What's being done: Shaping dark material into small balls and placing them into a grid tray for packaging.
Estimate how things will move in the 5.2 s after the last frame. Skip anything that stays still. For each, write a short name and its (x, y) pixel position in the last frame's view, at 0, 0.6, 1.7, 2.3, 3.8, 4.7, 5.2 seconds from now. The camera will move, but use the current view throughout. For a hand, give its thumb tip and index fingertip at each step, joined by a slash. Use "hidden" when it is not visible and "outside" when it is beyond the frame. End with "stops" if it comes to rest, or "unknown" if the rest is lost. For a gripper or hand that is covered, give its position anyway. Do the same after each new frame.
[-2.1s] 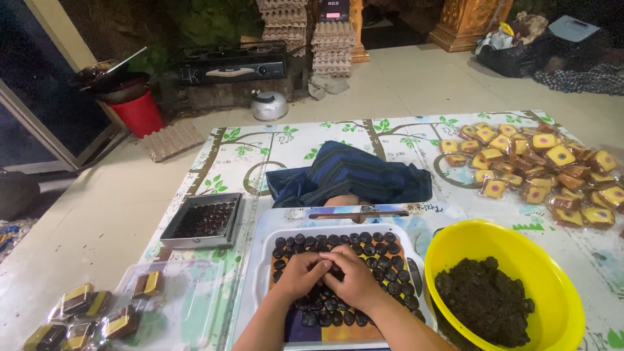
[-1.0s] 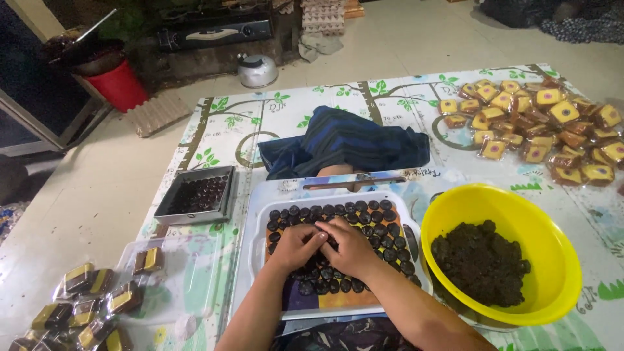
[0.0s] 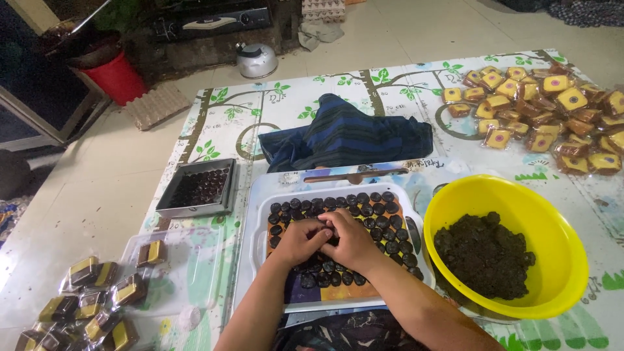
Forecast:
small dark dough ball: (331, 232) (330, 233) (329, 225) (330, 228) (328, 223) stops
left hand: (328, 233)/(324, 241) (328, 230)/(321, 246) (324, 224)/(320, 236) (323, 225)/(321, 235) (323, 221)/(323, 219) (320, 218)/(322, 219) (324, 227)/(324, 224)
right hand: (320, 240)/(318, 215) (322, 238)/(315, 224) (324, 235)/(319, 213) (323, 236)/(322, 220) (331, 221)/(323, 215) stops

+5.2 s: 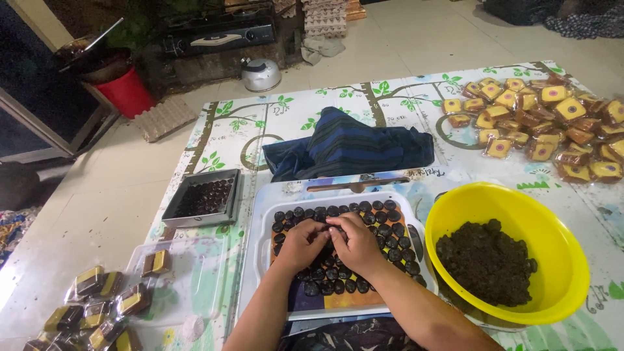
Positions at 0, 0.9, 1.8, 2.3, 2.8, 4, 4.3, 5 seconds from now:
left hand: (327, 235)/(326, 232) (322, 230)/(324, 225) (322, 226)/(325, 225) (322, 231)/(325, 221) stops

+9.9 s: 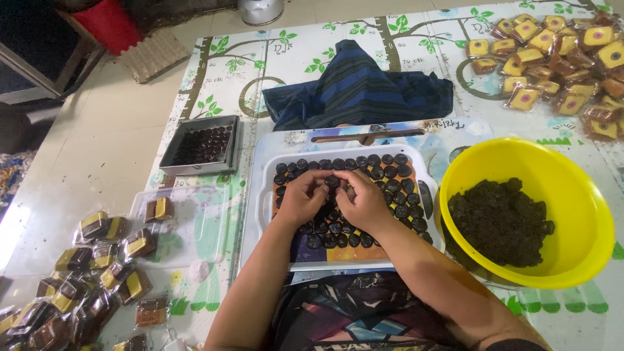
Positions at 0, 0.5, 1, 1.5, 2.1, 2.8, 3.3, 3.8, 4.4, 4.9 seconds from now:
right hand: (341, 188)/(333, 173) (340, 187)/(333, 171) (343, 186)/(333, 171) (342, 187)/(332, 170) (335, 185)/(336, 170) (337, 188)/(333, 177) (337, 185)/(334, 175) (328, 194)/(330, 172) (331, 193)/(330, 174) (335, 187)/(330, 176)

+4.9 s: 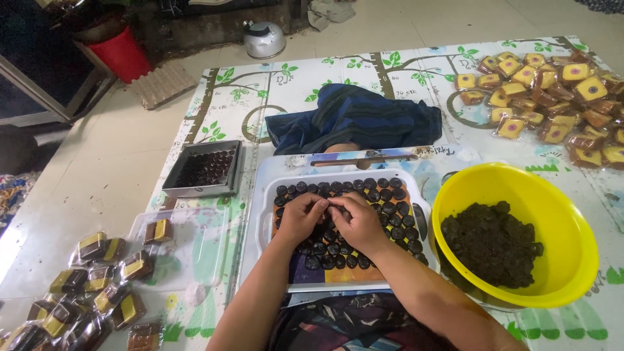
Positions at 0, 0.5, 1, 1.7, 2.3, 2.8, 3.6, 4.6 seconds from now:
small dark dough ball: (330, 205) (332, 202) (330, 217) (292, 265) (284, 263) stops
left hand: (324, 201)/(327, 204) (327, 201)/(329, 201) (325, 208)/(326, 209) (272, 193)/(291, 186) (265, 198)/(288, 186) (268, 202)/(289, 194) (272, 202)/(293, 201) (275, 203)/(297, 209)
right hand: (333, 208)/(328, 197) (337, 205)/(332, 196) (332, 220)/(332, 211) (291, 272)/(294, 257) (312, 266)/(315, 244) unknown

